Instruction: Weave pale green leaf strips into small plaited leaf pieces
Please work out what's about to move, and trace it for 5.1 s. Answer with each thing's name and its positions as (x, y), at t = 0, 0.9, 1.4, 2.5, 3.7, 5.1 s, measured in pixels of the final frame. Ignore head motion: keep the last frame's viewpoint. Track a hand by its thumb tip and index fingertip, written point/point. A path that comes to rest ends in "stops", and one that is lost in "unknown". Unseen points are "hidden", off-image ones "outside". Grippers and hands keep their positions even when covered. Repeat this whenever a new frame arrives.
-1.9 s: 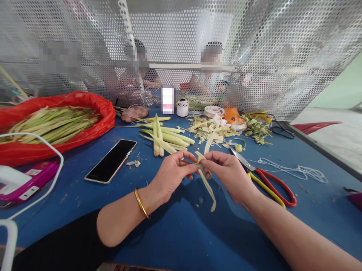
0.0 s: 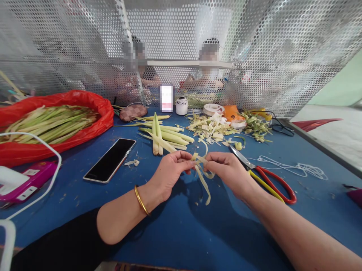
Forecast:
pale green plaited leaf strips: (199, 161) (200, 163) (199, 162) (205, 184) (199, 165) (191, 158)
left hand: (201, 162)/(194, 161) (201, 164)/(196, 164) (199, 164)/(194, 161) (205, 187)/(206, 194) (207, 169)/(204, 173) (201, 160)/(200, 163)
right hand: (204, 165)/(207, 173) (205, 166)/(209, 173) (204, 157)/(206, 166) (200, 158)/(204, 165) (205, 149)/(209, 164) (190, 173)/(189, 187)

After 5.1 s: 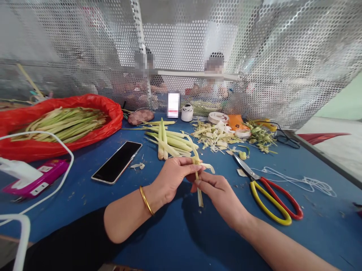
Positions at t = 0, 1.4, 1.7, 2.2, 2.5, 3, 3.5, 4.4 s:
pale green plaited leaf strips: (196, 164) (200, 168) (200, 167) (200, 168) (203, 176) (206, 179) (209, 185) (213, 186)
left hand: (206, 167)/(205, 170) (208, 170)/(202, 168) (202, 168)/(201, 167) (201, 163)/(201, 169) (211, 172)/(203, 183) (212, 173)/(211, 187) (220, 188)/(210, 207) (218, 186)/(211, 196)
right hand: (195, 180)/(194, 194) (202, 174)/(204, 179) (209, 178)/(210, 181) (204, 171)/(205, 176) (205, 164)/(208, 175) (214, 156)/(220, 167) (205, 170)/(212, 178) (208, 163)/(214, 174)

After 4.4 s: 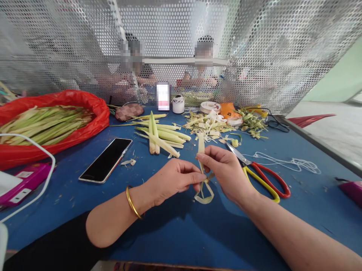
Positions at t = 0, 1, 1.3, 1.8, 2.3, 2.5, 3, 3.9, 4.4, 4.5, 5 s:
pale green plaited leaf strips: (204, 176) (188, 162) (189, 161) (196, 169) (198, 172) (199, 174) (201, 180) (201, 178) (192, 162) (191, 160) (189, 153)
left hand: (208, 175)/(202, 186) (193, 153)/(187, 162) (193, 152)/(189, 162) (202, 168)/(195, 178) (203, 170)/(201, 183) (207, 175)/(200, 189) (208, 185)/(201, 198) (206, 184)/(204, 193) (194, 151)/(201, 163) (193, 151)/(199, 161) (195, 155)/(198, 153)
right hand: (198, 154)/(204, 164) (191, 168)/(195, 178) (194, 159)/(197, 170) (196, 155)/(203, 168) (195, 157)/(196, 164) (192, 163)/(196, 168) (193, 162)/(199, 169) (196, 161)/(200, 168) (211, 142)/(207, 148) (206, 145)/(204, 156) (189, 165)/(189, 173)

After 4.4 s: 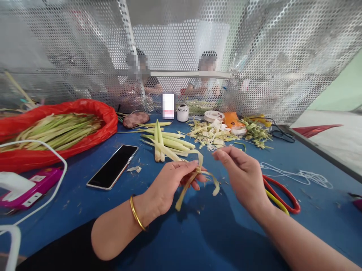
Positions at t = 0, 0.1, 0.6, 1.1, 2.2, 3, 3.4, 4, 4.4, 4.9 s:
pale green plaited leaf strips: (198, 171) (197, 169) (195, 162) (195, 164) (196, 166) (196, 165) (195, 163) (195, 168) (202, 175) (203, 180)
left hand: (200, 161)/(206, 173) (199, 160)/(205, 170) (202, 165)/(204, 163) (200, 165)/(201, 162) (198, 162)/(199, 163) (200, 161)/(197, 168) (195, 157)/(195, 169) (198, 162)/(195, 171) (206, 176)/(206, 181) (208, 182)/(202, 194)
right hand: (217, 151)/(213, 157) (212, 155)/(210, 165) (195, 174)/(195, 182) (197, 177)/(202, 188) (201, 168)/(200, 172) (209, 166)/(207, 173) (202, 168)/(202, 172) (199, 166)/(202, 175) (201, 165)/(207, 177) (197, 172)/(198, 176)

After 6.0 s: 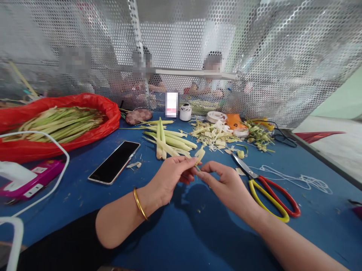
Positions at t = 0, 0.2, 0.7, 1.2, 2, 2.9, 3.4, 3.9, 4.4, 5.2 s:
pale green plaited leaf strips: (197, 162) (197, 164) (204, 173) (196, 159) (196, 166) (188, 158) (188, 160) (198, 171) (196, 170) (201, 153)
left hand: (200, 158)/(200, 168) (204, 164)/(200, 168) (210, 176)/(205, 183) (204, 161)/(204, 160) (203, 167)/(203, 164) (193, 154)/(192, 157) (191, 158)/(192, 159) (202, 167)/(203, 178) (201, 167)/(200, 175) (175, 152)/(173, 141)
right hand: (198, 170)/(202, 181) (198, 173)/(203, 184) (204, 163)/(206, 174) (196, 174)/(194, 180) (194, 183)/(199, 194) (187, 162)/(192, 167) (189, 173)/(194, 187) (200, 156)/(200, 161) (210, 147)/(206, 152) (207, 154)/(205, 157)

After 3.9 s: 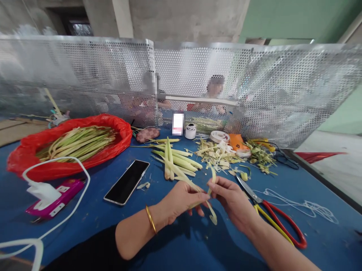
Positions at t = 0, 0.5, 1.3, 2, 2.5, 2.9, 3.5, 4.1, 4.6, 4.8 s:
pale green plaited leaf strips: (208, 196) (205, 194) (210, 177) (204, 189) (202, 191) (202, 192) (198, 192) (195, 190) (201, 192) (201, 191)
left hand: (211, 193)/(212, 203) (210, 193)/(209, 199) (186, 175)/(183, 164) (206, 184)/(204, 195) (205, 187)/(205, 187) (207, 188)/(206, 195) (203, 184)/(202, 192) (199, 180)/(201, 184) (206, 184)/(205, 192) (204, 182)/(205, 190)
right hand: (209, 182)/(209, 186) (218, 174)/(214, 176) (215, 179)/(212, 181) (210, 186)/(204, 187) (210, 185)/(205, 188) (209, 185)/(205, 185) (204, 204)/(199, 209) (194, 214)/(185, 208) (211, 188)/(210, 194) (207, 184)/(210, 191)

